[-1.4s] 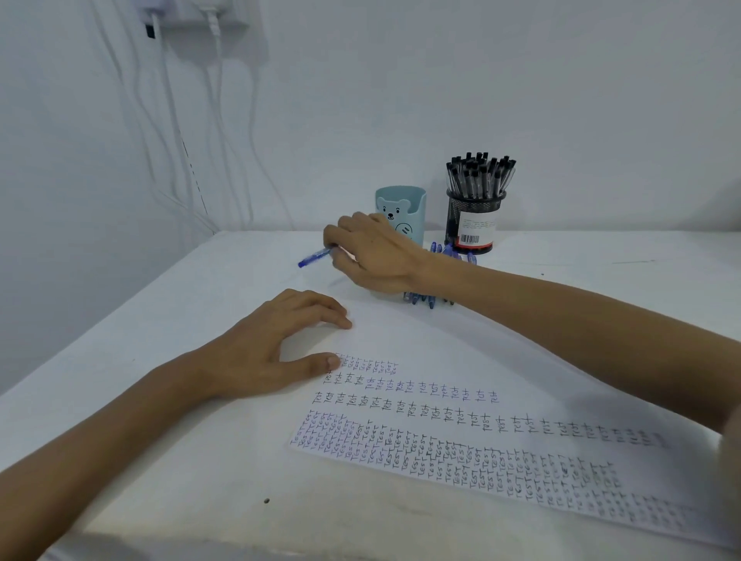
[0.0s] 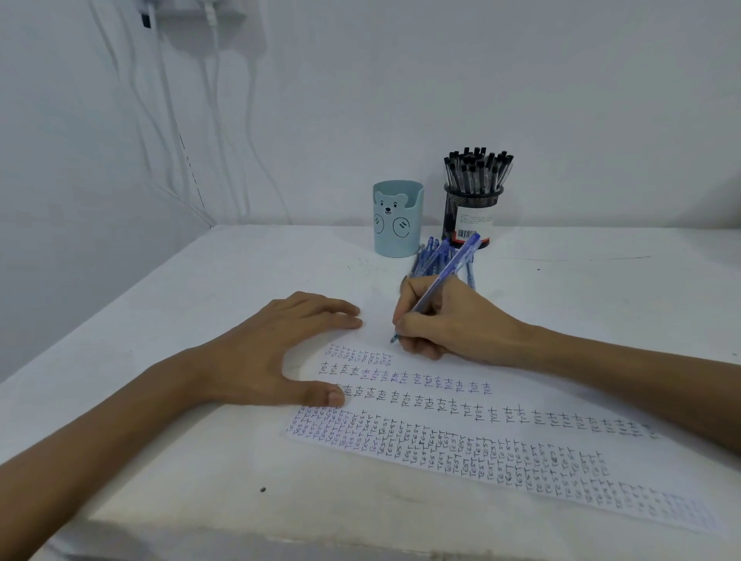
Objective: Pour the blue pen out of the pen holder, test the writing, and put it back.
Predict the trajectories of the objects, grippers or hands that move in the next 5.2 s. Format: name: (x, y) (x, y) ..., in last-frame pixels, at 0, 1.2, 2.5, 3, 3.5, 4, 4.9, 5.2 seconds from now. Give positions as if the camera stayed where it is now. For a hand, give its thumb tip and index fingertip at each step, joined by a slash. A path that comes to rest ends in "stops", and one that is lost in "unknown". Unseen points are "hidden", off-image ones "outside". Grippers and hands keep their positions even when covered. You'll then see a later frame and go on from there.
blue pen: (438, 286) (432, 296) (449, 264) (434, 265) (426, 275) (422, 273) hidden hidden
bunch of blue pens: (435, 259) (435, 259) (435, 259) (435, 259) (435, 259) (435, 259) (435, 259) (449, 280)
left hand: (343, 396)/(363, 321) (342, 397)/(361, 322) (341, 397)/(362, 323) (342, 396)/(361, 322) (342, 396)/(363, 322) (342, 397)/(363, 322) (347, 320)/(363, 300) (379, 275)/(395, 261)
right hand: (396, 325)/(404, 329) (396, 342)/(406, 345) (407, 275)/(411, 298) (421, 246)/(413, 274) (411, 261)/(412, 272) (402, 264)/(410, 270) (435, 223)/(476, 251) (395, 253)/(450, 254)

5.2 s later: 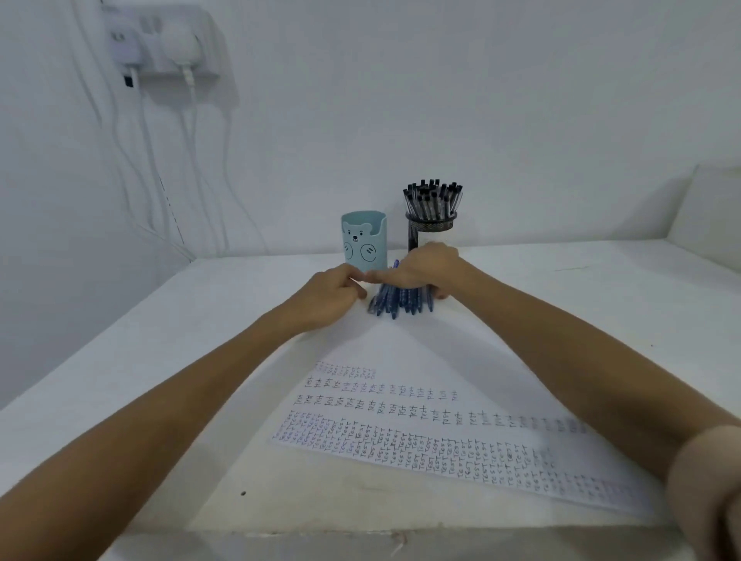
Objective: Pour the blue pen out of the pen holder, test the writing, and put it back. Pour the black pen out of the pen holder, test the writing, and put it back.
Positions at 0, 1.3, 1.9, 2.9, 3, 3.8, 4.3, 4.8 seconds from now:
bunch of blue pens: (401, 295) (398, 274) (383, 143) (348, 213) stops
black mesh pen holder: (430, 234) (430, 234) (430, 234) (430, 234) (430, 234) (430, 240) (386, 254) (348, 281)
bunch of black pens: (432, 202) (432, 202) (432, 202) (432, 202) (432, 202) (432, 199) (354, 219) (317, 285)
left hand: (349, 296)/(364, 282) (345, 275)/(344, 281) (385, 246)/(346, 222) (373, 249)/(343, 225) (368, 250)/(342, 225) (326, 289)/(310, 269) (338, 277)/(312, 165) (307, 318)/(308, 255)
right hand: (362, 275)/(414, 273) (405, 286)/(408, 288) (356, 140)/(365, 153) (336, 195)/(360, 205) (342, 192)/(373, 207) (409, 234)/(448, 217) (352, 264)/(390, 228) (336, 304)/(335, 251)

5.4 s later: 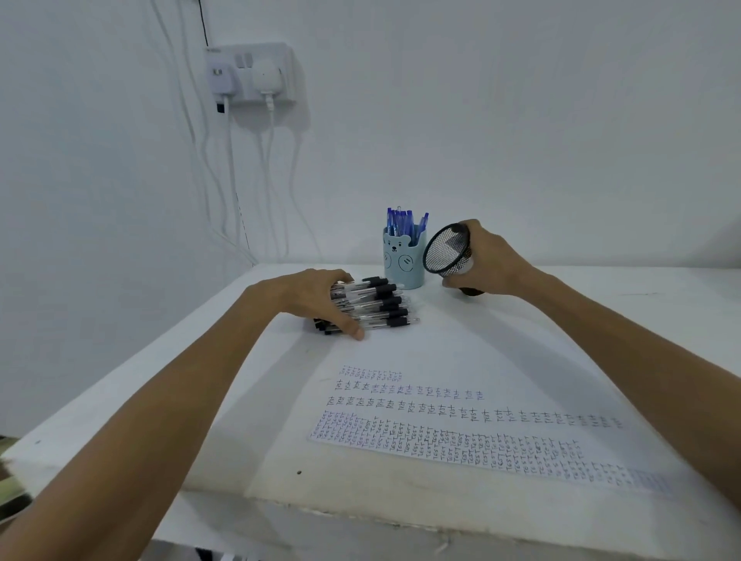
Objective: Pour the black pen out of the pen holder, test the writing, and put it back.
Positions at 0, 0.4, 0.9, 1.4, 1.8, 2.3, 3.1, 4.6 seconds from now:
black mesh pen holder: (456, 257) (469, 263) stops
black pen: hidden (395, 383) (395, 383) (395, 383) (389, 404) (415, 322) (522, 303) (483, 312)
sheet of paper with writing: (475, 407) (475, 407) (475, 407) (475, 407) (475, 407) (475, 407) (475, 407) (437, 397)
left hand: (363, 336)/(355, 296) (368, 325)/(356, 282) (365, 278)/(356, 284) (342, 263)/(338, 271) (333, 269)/(337, 284) (333, 275)/(335, 272) (420, 368)/(433, 332) (375, 358)/(404, 325)
right hand: (443, 284)/(457, 232) (446, 260)/(482, 240) (450, 274)/(486, 283) (426, 276)/(477, 298) (379, 406)/(387, 394) (411, 327)/(399, 328) (504, 254)/(471, 318) (451, 338)/(444, 349)

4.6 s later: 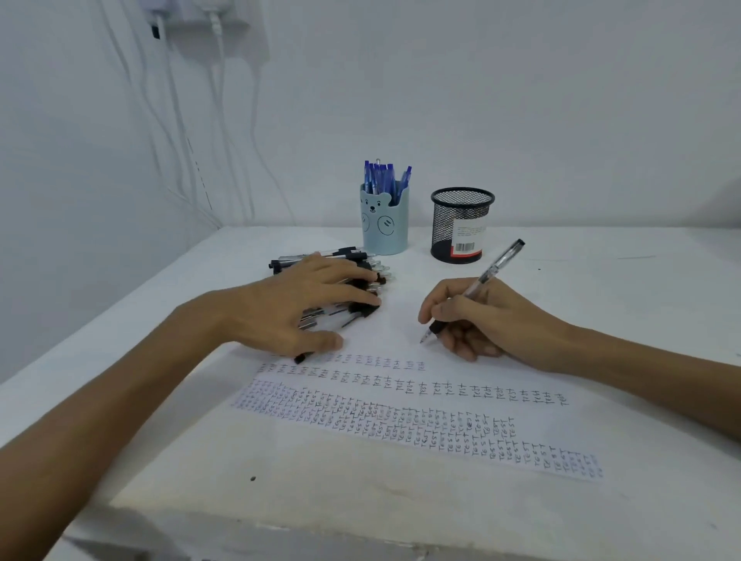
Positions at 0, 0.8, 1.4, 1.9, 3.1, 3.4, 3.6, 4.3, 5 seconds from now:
black pen: (474, 290) (477, 282) (413, 287) (416, 292) (416, 288) (416, 286) (416, 284) (419, 273) (406, 275)
sheet of paper with writing: (417, 381) (455, 392) (463, 396) stops
left hand: (347, 337)/(381, 297) (340, 390)/(385, 322) (346, 390)/(391, 318) (347, 391)/(390, 321) (346, 393)/(391, 323) (346, 393)/(390, 322) (346, 393)/(390, 321) (346, 322)/(374, 309) (346, 315)/(368, 303)
right hand: (434, 312)/(426, 326) (445, 299)/(438, 325) (387, 324)/(390, 327) (390, 330)/(399, 333) (389, 327)/(402, 330) (389, 324)/(402, 327) (387, 322)/(402, 326) (405, 253)/(409, 268) (413, 243)/(398, 274)

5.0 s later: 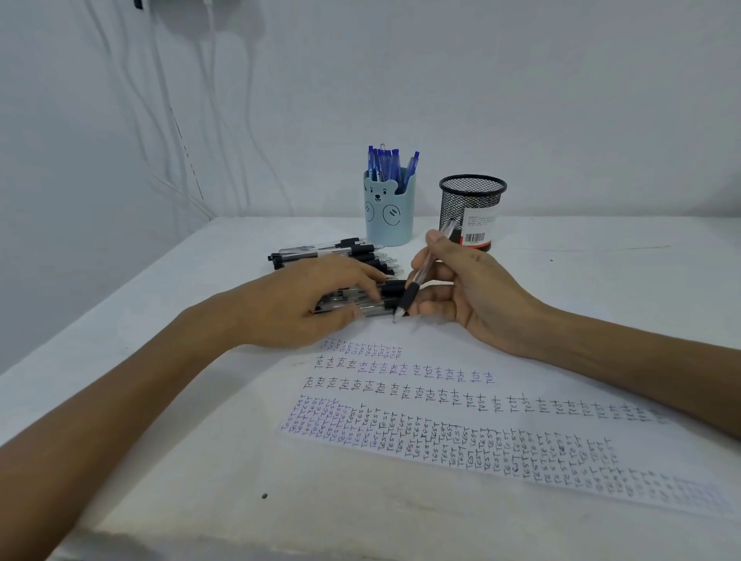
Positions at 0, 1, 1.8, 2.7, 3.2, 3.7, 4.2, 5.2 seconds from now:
black pen: (424, 268) (500, 289) (485, 287) (522, 265) (520, 263) (517, 260) stops
black pen: hidden hidden (458, 221) (505, 243) (464, 226) (463, 248) (444, 253) (441, 288)
left hand: (356, 311)/(378, 298) (363, 316)/(362, 306) (378, 306)/(379, 280) (377, 315)/(370, 311) (377, 312)/(374, 304) (378, 342)/(391, 301) (361, 397)/(401, 324) (350, 387)/(394, 319)
right hand: (428, 233)/(412, 266) (449, 259)/(464, 254) (467, 222)/(479, 226) (507, 244)/(528, 247) (459, 229)/(480, 244) (421, 239)/(455, 283) (414, 252)/(407, 286) (402, 334)/(411, 338)

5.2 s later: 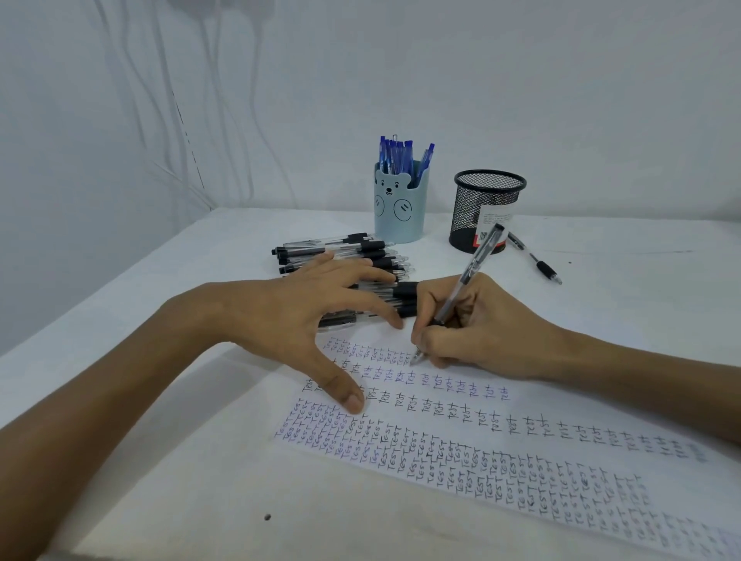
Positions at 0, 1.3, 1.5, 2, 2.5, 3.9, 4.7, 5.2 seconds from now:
bunch of black pens: (345, 274) (345, 274) (345, 274) (345, 274) (345, 274) (345, 274) (345, 274) (362, 281)
black pen: (460, 290) (457, 287) (461, 281) (460, 284) (463, 273) (555, 254) stops
left hand: (362, 397)/(407, 322) (362, 400)/(407, 323) (362, 399)/(409, 321) (361, 399)/(408, 323) (361, 401)/(409, 323) (355, 401)/(407, 320) (369, 361)/(380, 306) (361, 322)/(373, 281)
right hand: (416, 338)/(426, 343) (417, 331)/(430, 335) (420, 325)/(434, 332) (419, 328)/(435, 333) (423, 267)/(427, 264) (514, 228)/(560, 247) (442, 258)/(454, 262) (411, 284)/(417, 282)

